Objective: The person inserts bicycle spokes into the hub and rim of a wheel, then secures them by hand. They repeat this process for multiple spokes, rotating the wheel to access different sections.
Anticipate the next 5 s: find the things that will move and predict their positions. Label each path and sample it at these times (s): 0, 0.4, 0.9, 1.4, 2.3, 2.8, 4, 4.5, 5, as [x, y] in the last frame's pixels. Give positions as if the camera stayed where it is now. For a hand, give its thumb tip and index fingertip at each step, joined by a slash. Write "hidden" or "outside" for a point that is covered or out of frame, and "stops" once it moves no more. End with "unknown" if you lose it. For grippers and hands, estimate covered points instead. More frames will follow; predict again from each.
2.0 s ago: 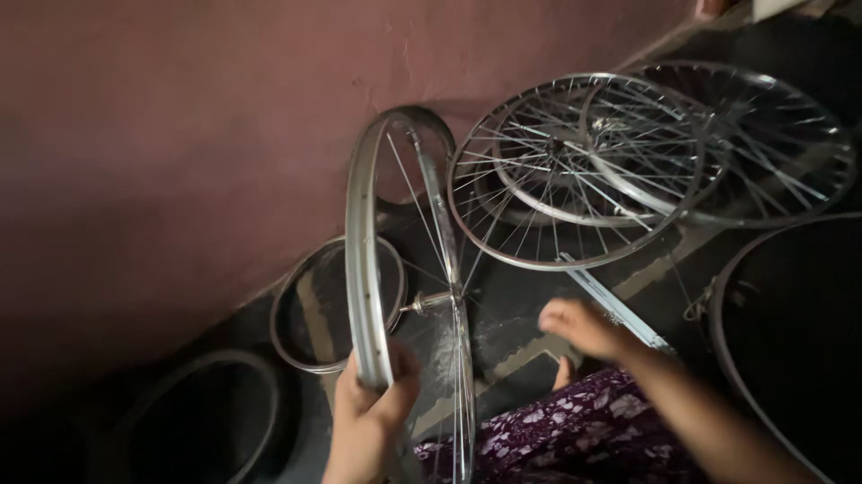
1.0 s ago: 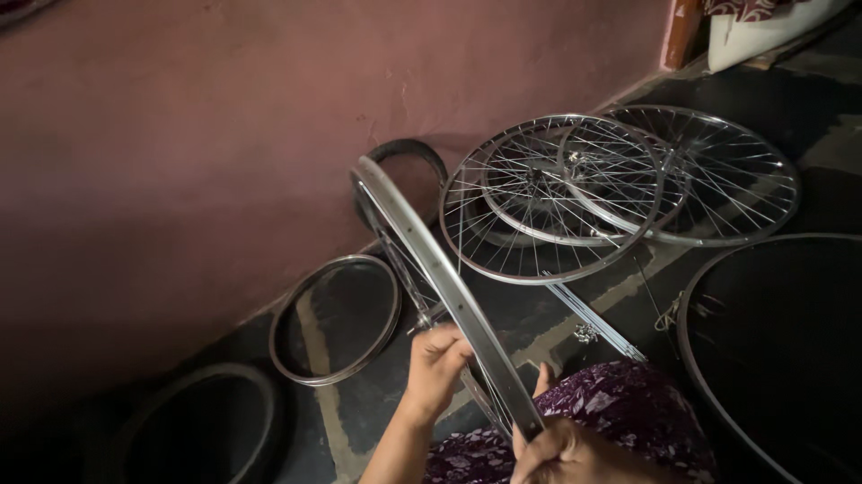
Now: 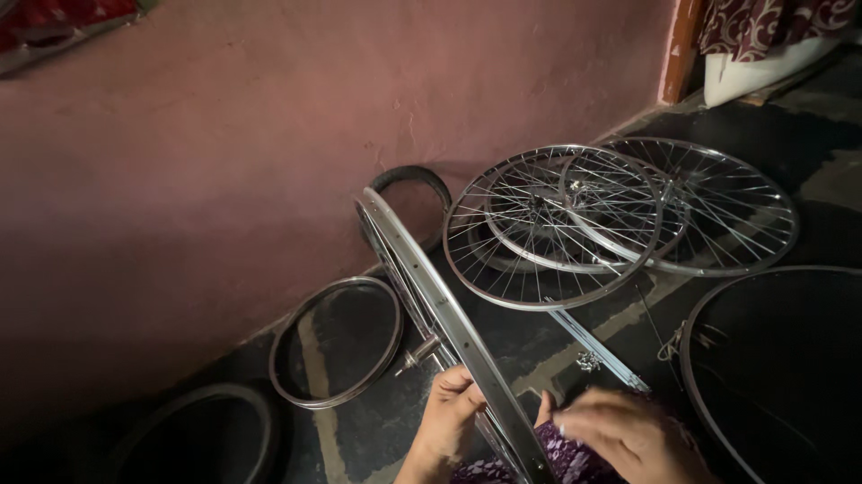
partly laced bicycle wheel: [438, 339] [438, 340] [434, 344] [431, 344] [440, 349] [441, 351] [435, 342] [392, 346] [372, 339]
small metal spoke nipple: [562, 430] [513, 390] hidden hidden hidden hidden hidden hidden hidden
left hand: [487, 386]/[495, 382] [488, 385]/[498, 383] [485, 390]/[499, 383] [487, 398]/[494, 389] [493, 404]/[498, 400] [491, 405]/[499, 398] [455, 377]/[470, 353] [355, 444]/[336, 381] [285, 441]/[282, 374]
right hand: [569, 438]/[556, 423] [519, 391]/[514, 375] [499, 411]/[498, 388] [495, 426]/[494, 402] [539, 472]/[554, 444] outside/[554, 449] [505, 476]/[510, 435] [473, 466]/[459, 451] [430, 382]/[411, 363]

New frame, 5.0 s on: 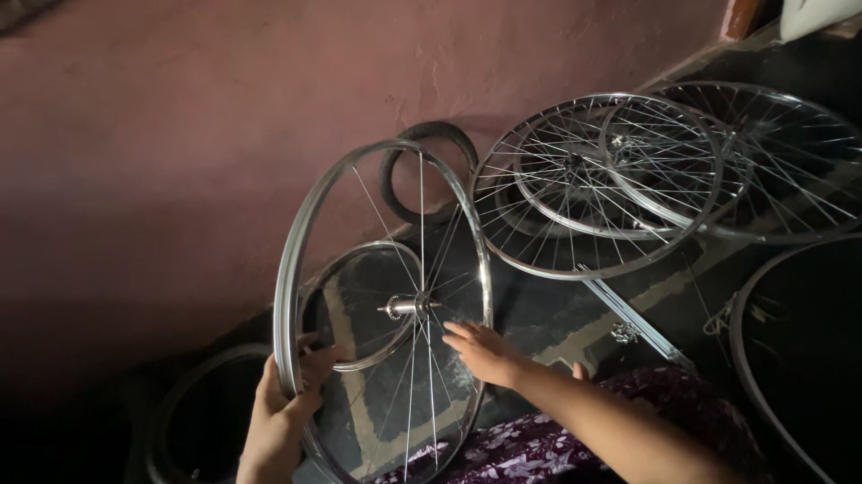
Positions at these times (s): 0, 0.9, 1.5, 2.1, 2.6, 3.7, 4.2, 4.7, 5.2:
partly laced bicycle wheel: [397, 307] [417, 297] [409, 306] [415, 304] [419, 300] [417, 299] [394, 308] [394, 296] [417, 295]
left hand: [313, 400]/[310, 338] [350, 370]/[338, 323] [342, 354]/[335, 320] [372, 394]/[370, 352] [386, 411]/[380, 365] [386, 381]/[394, 352] [353, 415]/[349, 391] [365, 398]/[358, 377] [376, 395]/[372, 375]
right hand: [457, 352]/[438, 332] [472, 337]/[442, 306] [520, 367]/[522, 372] [403, 309]/[388, 290] [413, 291]/[432, 284] [406, 334]/[398, 328] [610, 286]/[603, 281] [604, 298]/[609, 303] [598, 299]/[601, 304]

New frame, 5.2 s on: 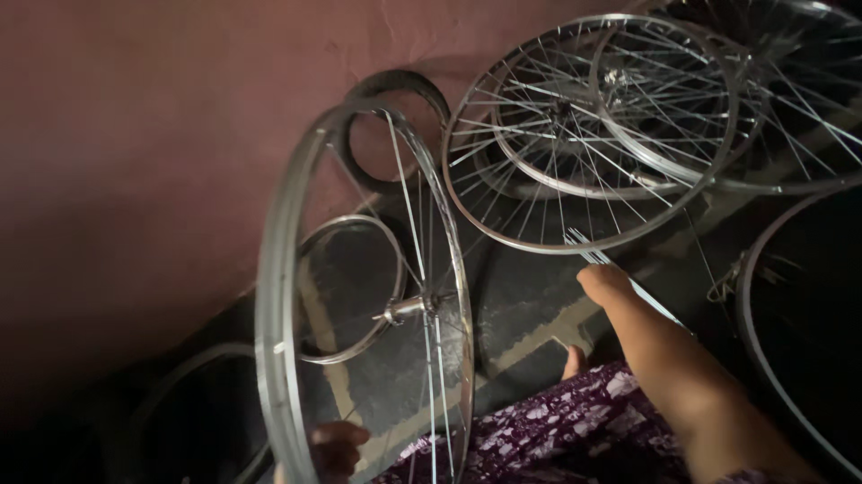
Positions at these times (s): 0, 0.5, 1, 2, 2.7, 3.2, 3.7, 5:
partly laced bicycle wheel: [381, 309] [409, 321] [447, 332] [437, 354] [452, 378] [439, 395] stops
left hand: [346, 447]/[339, 415] [436, 412]/[412, 356] [578, 423]/[546, 387] [518, 431]/[525, 426] [535, 412]/[544, 409] [521, 426]/[539, 415] [525, 424]/[543, 415] [533, 420]/[544, 419]
right hand: [583, 274]/[586, 278] [542, 386]/[534, 382] [574, 481]/[565, 483] outside [606, 469]/[604, 454] [556, 481]/[543, 471] outside/[549, 479] [563, 482]/[560, 472]

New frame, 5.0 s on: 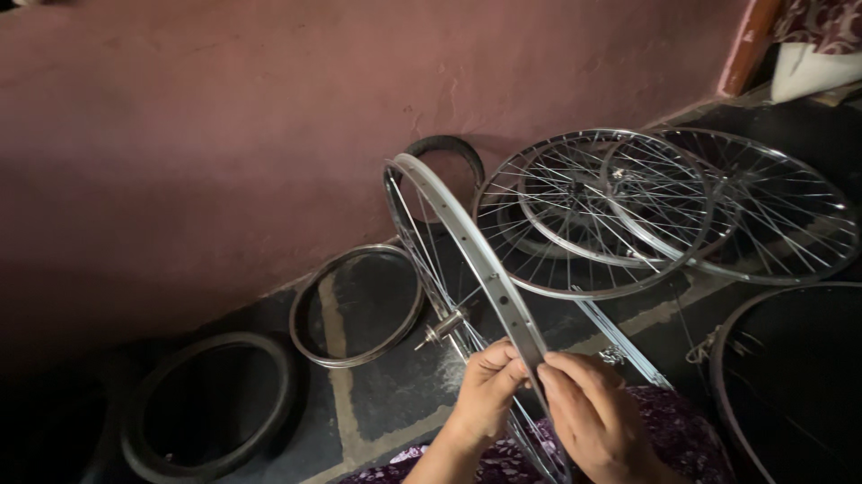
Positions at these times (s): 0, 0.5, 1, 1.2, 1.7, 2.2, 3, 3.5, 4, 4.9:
partly laced bicycle wheel: [465, 317] [464, 316] [463, 316] [464, 316] [468, 313] [464, 314] [462, 311] [466, 307] [433, 295] [386, 297]
left hand: [528, 361]/[537, 365] [527, 359]/[538, 361] [527, 357]/[539, 361] [526, 356]/[540, 356] [525, 362]/[539, 358] [515, 364]/[527, 370] [518, 366]/[536, 372] [523, 370]/[530, 364] [425, 367]/[447, 326] [302, 372]/[302, 329]
right hand: [546, 381]/[546, 362] [545, 381]/[544, 360] [540, 377]/[541, 358] [538, 383]/[539, 363] [556, 415]/[562, 382] [547, 461]/[567, 429] [548, 454]/[565, 429] [547, 457]/[561, 432] [475, 446]/[480, 426] [445, 362]/[426, 347]

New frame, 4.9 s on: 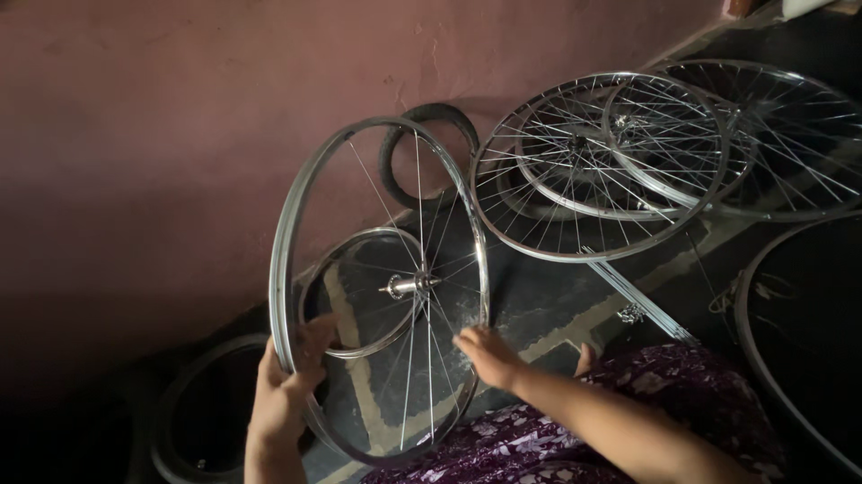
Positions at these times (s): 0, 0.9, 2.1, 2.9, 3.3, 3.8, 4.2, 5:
partly laced bicycle wheel: [393, 286] [408, 293] [433, 295] [435, 283] [443, 264] [429, 263] [429, 265] [481, 294]
left hand: [317, 374]/[310, 331] [389, 411]/[374, 371] [439, 452]/[427, 422] [429, 351]/[434, 329] [448, 377]/[445, 352] [418, 387]/[412, 348] [440, 335]/[440, 320] [532, 381]/[550, 351]
right hand: [463, 342]/[442, 329] [397, 304]/[371, 283] [430, 309]/[427, 307] [542, 282]/[536, 281] [643, 304]/[647, 305] [621, 302]/[620, 304] [552, 314]/[550, 318] outside

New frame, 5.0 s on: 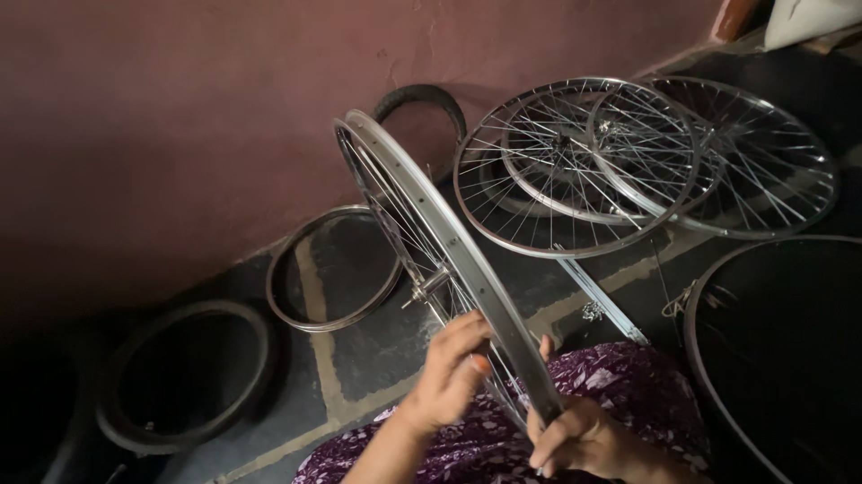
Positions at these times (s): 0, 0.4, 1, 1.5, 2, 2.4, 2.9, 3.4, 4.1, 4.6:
small metal spoke nipple: [540, 471] [538, 472] [535, 472] [546, 411] [558, 344] hidden hidden hidden hidden hidden
left hand: [483, 361]/[503, 333] [504, 324]/[514, 310] [517, 328]/[521, 327] [507, 344]/[510, 341] [517, 343]/[518, 341] [511, 339]/[514, 334] [507, 334]/[510, 329] [501, 331]/[509, 329] [495, 330]/[507, 328] [501, 325]/[512, 317]
right hand: [543, 472]/[537, 466] [543, 473]/[536, 464] [540, 471]/[538, 464] [532, 478]/[538, 472] [575, 353]/[569, 341] [538, 350]/[534, 327] [519, 349]/[520, 325] [511, 345]/[515, 323] stops

